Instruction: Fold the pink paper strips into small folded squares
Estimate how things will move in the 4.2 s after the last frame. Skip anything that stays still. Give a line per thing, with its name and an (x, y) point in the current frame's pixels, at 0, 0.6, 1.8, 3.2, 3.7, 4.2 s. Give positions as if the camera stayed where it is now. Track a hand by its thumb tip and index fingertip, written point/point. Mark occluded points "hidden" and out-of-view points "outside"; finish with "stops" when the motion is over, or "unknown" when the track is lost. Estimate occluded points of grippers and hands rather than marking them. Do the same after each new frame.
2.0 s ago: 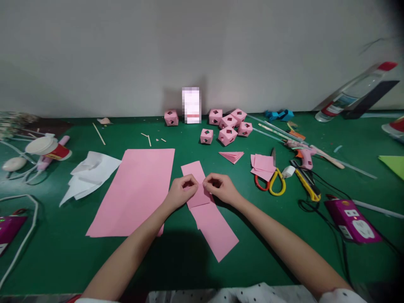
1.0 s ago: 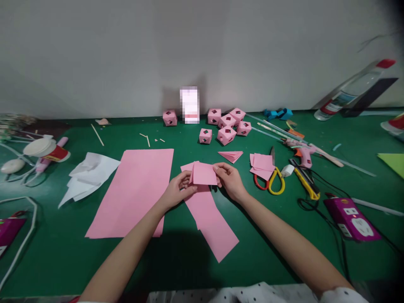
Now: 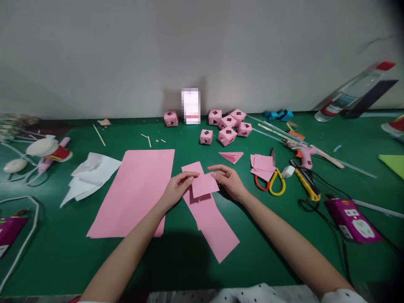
folded pink paper square: (205, 185) (205, 179) (200, 177) (200, 193) (200, 195) (199, 198)
left hand: (193, 177)/(198, 175) (201, 200)/(202, 173) (198, 188)/(202, 182) (198, 181)/(198, 183) (200, 184)/(199, 187) (201, 185)/(200, 188)
right hand: (212, 174)/(209, 169) (214, 171)/(210, 167) (204, 186)/(202, 170) (203, 184)/(205, 183) (203, 183)/(205, 187) (205, 185)/(205, 186)

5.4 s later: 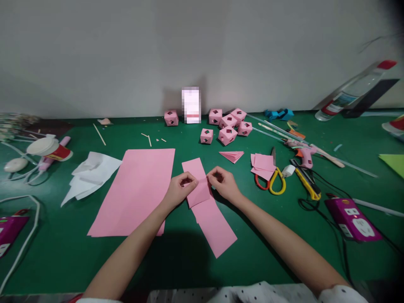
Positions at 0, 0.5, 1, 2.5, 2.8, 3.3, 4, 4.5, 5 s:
folded pink paper square: (199, 193) (198, 197) (207, 193) (200, 197) (198, 199) (210, 181) (204, 195) (204, 194) (200, 190)
right hand: (209, 177)/(208, 178) (203, 184)/(203, 188) (212, 177)/(213, 180) (205, 183)/(204, 183) (202, 185)/(202, 187) (216, 168)/(218, 172) (206, 183)/(206, 185) (211, 181)/(210, 183) (212, 176)/(209, 173)

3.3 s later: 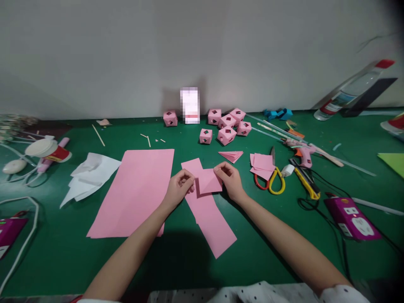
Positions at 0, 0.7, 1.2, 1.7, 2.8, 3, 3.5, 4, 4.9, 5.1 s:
folded pink paper square: (210, 181) (203, 195) (203, 195) (199, 190) (203, 174) (202, 175) (204, 177) (199, 179) stops
left hand: (193, 179)/(193, 180) (202, 185)/(200, 189) (200, 185)/(195, 189) (195, 180)/(191, 184) (194, 177)/(198, 181) (190, 174)/(198, 179) (191, 174)/(198, 177) (198, 188)/(200, 183) (194, 176)/(185, 161) (194, 177)/(186, 161)
right hand: (215, 169)/(217, 172) (206, 183)/(205, 185) (210, 181)/(210, 183) (211, 176)/(209, 173) (205, 179)/(205, 177) (203, 181)/(206, 179) (202, 182)/(208, 181) (208, 175)/(213, 183) (203, 183)/(201, 173) (203, 182)/(201, 175)

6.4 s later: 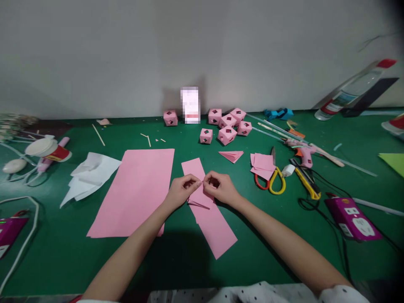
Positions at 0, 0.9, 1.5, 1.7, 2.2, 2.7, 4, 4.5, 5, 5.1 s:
folded pink paper square: (199, 198) (197, 185) (203, 196) (202, 197) (213, 180) (209, 178) (204, 181) (200, 182) (203, 185) (202, 185)
left hand: (200, 183)/(200, 185) (191, 174)/(189, 178) (197, 184)/(199, 189) (195, 186)/(196, 190) (192, 183)/(194, 187) (204, 191)/(199, 169) (200, 184)/(199, 173) (188, 174)/(187, 165) (190, 176)/(193, 161) (191, 175)/(192, 160)
right hand: (205, 185)/(205, 185) (210, 175)/(209, 172) (202, 183)/(203, 185) (202, 183)/(202, 185) (215, 168)/(216, 172) (215, 169)/(216, 168) (204, 184)/(204, 176) (206, 183)/(204, 170) (209, 174)/(208, 171) (209, 176)/(207, 172)

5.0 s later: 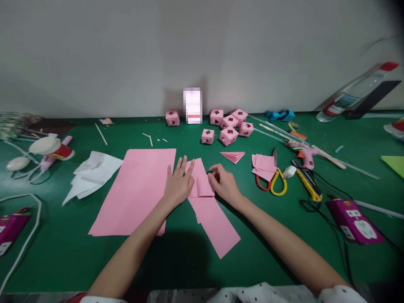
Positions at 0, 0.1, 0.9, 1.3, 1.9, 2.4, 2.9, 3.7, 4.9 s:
folded pink paper square: (204, 185) (204, 185) (203, 187) (206, 187) (212, 187) (265, 164) stops
small pink paper offcut: hidden hidden hidden hidden hidden (192, 197) (192, 197) (198, 183) (198, 184)
right hand: (210, 175)/(209, 171) (210, 176)/(208, 172) (208, 182)/(210, 173) (214, 186)/(210, 176) (218, 185)/(216, 176) (267, 158)/(268, 152) (201, 196)/(200, 187) (205, 187)/(199, 184) (211, 178)/(209, 179)

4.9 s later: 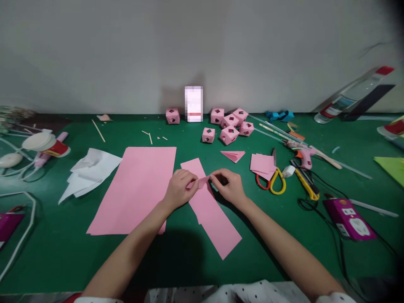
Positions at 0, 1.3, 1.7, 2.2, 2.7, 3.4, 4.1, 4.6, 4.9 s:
small pink paper offcut: (200, 183) (236, 162) (237, 161) (237, 161) (237, 159) (235, 157) hidden hidden hidden
long pink paper strip: (218, 226) (218, 226) (218, 226) (218, 226) (218, 226) (218, 226) (221, 228) (222, 214) (224, 194)
left hand: (197, 181)/(197, 184) (195, 176)/(197, 176) (196, 176)/(198, 177) (196, 177)/(198, 177) (196, 177)/(199, 178) (196, 177)/(198, 177) (188, 172)/(193, 167) (187, 171)/(189, 160) (204, 188)/(209, 176)
right hand: (212, 176)/(210, 178) (244, 157)/(249, 155) (251, 156)/(250, 151) (239, 167)/(234, 168) (238, 165)/(233, 161) (236, 166)/(231, 162) (200, 203)/(199, 178) (211, 185)/(211, 168) (223, 173)/(223, 166)

